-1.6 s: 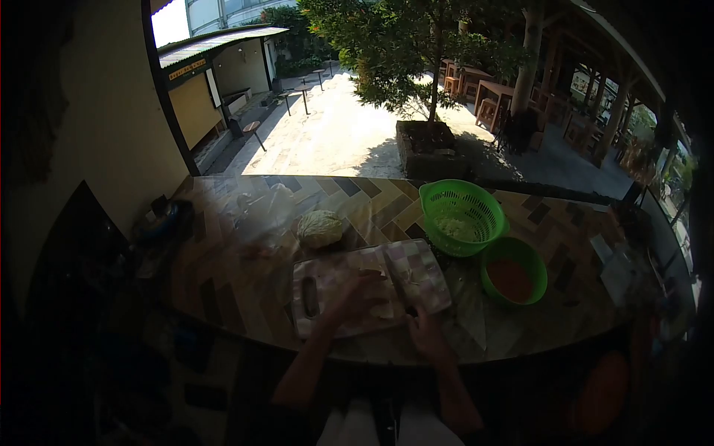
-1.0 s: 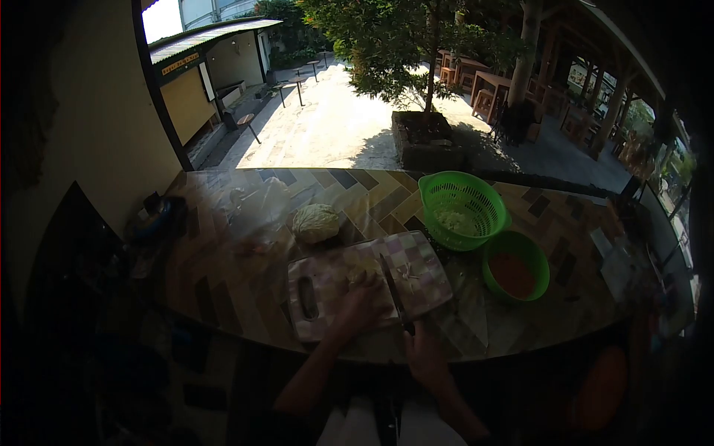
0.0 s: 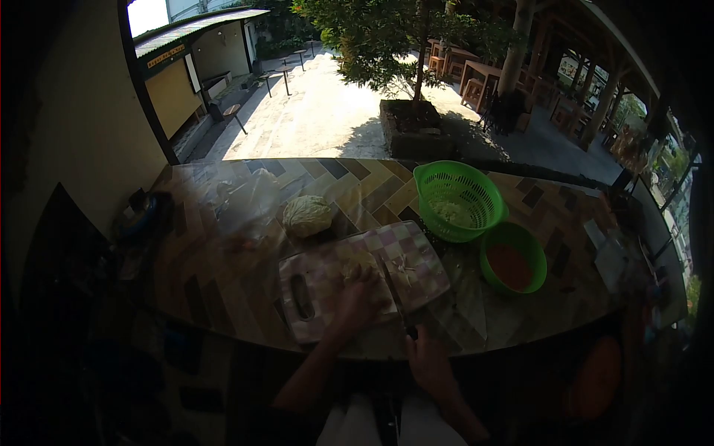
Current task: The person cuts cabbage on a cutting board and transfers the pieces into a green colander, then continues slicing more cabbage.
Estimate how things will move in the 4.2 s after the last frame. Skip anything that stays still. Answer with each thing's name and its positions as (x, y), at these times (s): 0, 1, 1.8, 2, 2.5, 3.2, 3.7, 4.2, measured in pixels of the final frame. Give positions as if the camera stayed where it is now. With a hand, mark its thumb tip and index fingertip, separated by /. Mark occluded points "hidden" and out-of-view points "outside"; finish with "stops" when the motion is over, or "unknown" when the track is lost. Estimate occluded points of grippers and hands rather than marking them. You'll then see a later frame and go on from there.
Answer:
kitchen knife with black handle: (396, 299) (393, 300) (382, 277) (389, 291) (388, 279) (403, 265) (422, 267) (429, 266)
bunch of sliced cabbage leaves: (359, 274) hidden (355, 272) (356, 274) (355, 272) (332, 281) stops
small cabbage piece: hidden hidden hidden hidden hidden hidden (403, 278) (407, 262)
right hand: (408, 338)/(415, 330) (405, 340)/(414, 335) (392, 308)/(402, 303) (400, 326)/(410, 322) (404, 313)/(413, 305) (412, 302)/(416, 292) (432, 308)/(436, 294) (435, 308)/(440, 297)

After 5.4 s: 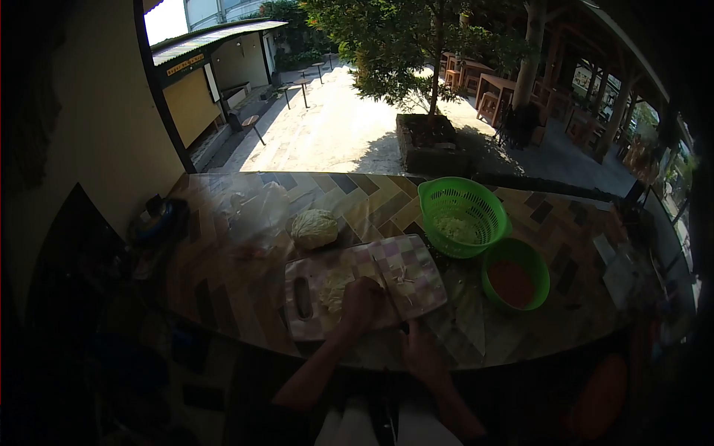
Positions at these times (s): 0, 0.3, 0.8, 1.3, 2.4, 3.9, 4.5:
right hand: (401, 333)/(409, 319) (396, 323)/(405, 314) (397, 328)/(405, 321) (396, 316)/(402, 307) (395, 319)/(403, 307) stops

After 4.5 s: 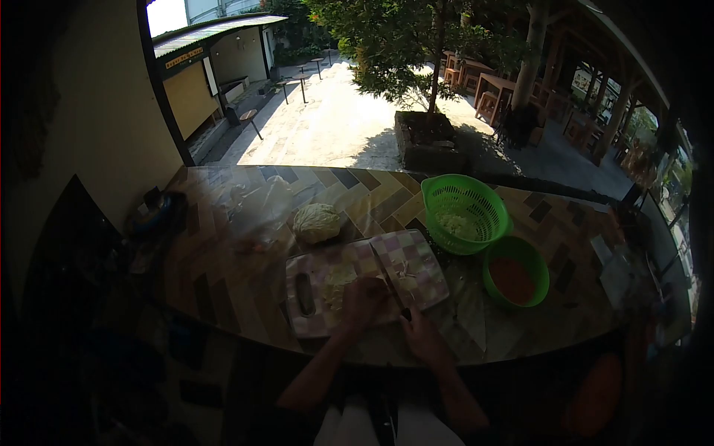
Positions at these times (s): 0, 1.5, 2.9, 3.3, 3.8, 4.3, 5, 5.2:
small cabbage piece: (385, 287) (383, 284) (372, 272) (374, 274) (373, 276) (383, 282) stops
left hand: (388, 293)/(383, 285) (386, 291)/(383, 280) (373, 275)/(374, 271) (375, 277)/(374, 271) (373, 276)/(373, 270) (386, 292)/(382, 286) (384, 285)/(382, 280) (383, 287)/(382, 280)

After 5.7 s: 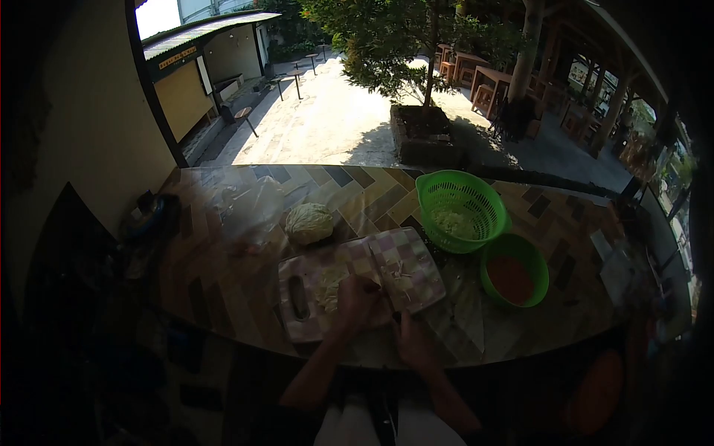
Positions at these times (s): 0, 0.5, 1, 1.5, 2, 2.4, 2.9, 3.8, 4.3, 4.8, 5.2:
right hand: (391, 321)/(399, 314) (390, 313)/(398, 304) (385, 313)/(394, 300) (391, 321)/(397, 314) (392, 310)/(399, 302) (390, 324)/(396, 312) (392, 334)/(399, 311) (391, 334)/(396, 313) (391, 328)/(395, 311) (388, 319)/(393, 301) (389, 330)/(392, 312)

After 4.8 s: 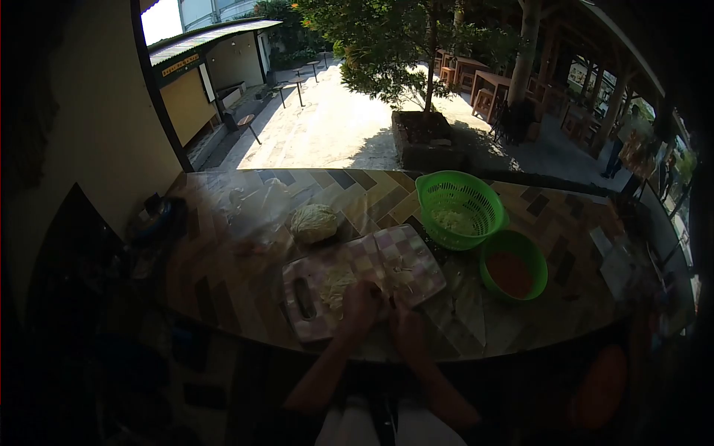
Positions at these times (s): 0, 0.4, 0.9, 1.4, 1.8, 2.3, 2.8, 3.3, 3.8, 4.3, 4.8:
kitchen knife with black handle: (386, 279) (383, 286) (403, 277) (395, 283) (393, 283) (391, 275) (387, 278) (386, 281) (387, 283) (394, 280) (392, 267)
small cabbage piece: (380, 290) (378, 289) (383, 284) (384, 275) (384, 274) (384, 276) (380, 278) (380, 282) stops
left hand: (379, 294)/(376, 290) (380, 294)/(377, 289) (384, 290)/(381, 283) (383, 280)/(385, 273) (385, 282)/(385, 276) (382, 284)/(384, 278) (384, 287)/(383, 281) (385, 287)/(383, 283) (384, 288)/(381, 284) (385, 290)/(383, 286) (386, 295)/(384, 289)
right hand: (391, 313)/(396, 296) (391, 323)/(394, 306) (408, 307)/(415, 290) (401, 315)/(406, 296) (397, 319)/(405, 297) (399, 308)/(402, 292) (393, 312)/(397, 296) (393, 318)/(398, 303) (392, 319)/(395, 303) (407, 310)/(409, 293) (409, 297)/(406, 281)

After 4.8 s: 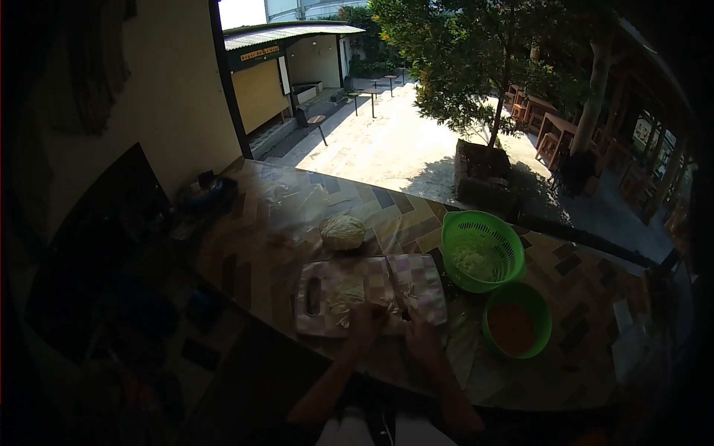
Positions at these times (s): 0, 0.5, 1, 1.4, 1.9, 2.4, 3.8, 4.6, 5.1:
kitchen knife with black handle: (397, 290) (390, 294) (388, 300) (399, 290) (401, 294) (398, 296) (420, 289) (413, 295) (406, 295)
small cabbage piece: (384, 306) (384, 305) (383, 308) (386, 304) (390, 292) (390, 296) (396, 289) hidden hidden
left hand: (386, 314)/(386, 309) (389, 312)/(386, 307) (388, 313)/(386, 308) (387, 310)/(386, 306) (392, 299)/(392, 292) (395, 301)/(394, 297) (393, 292)/(396, 285) (383, 289)/(388, 285) (407, 309)/(416, 295)
right hand: (404, 322)/(407, 307) (397, 325)/(399, 309) (395, 335)/(398, 320) (409, 321)/(412, 306) (409, 323)/(412, 309) (402, 327)/(406, 315) (425, 317)/(428, 305) (426, 329)/(428, 311) (419, 332)/(426, 313)

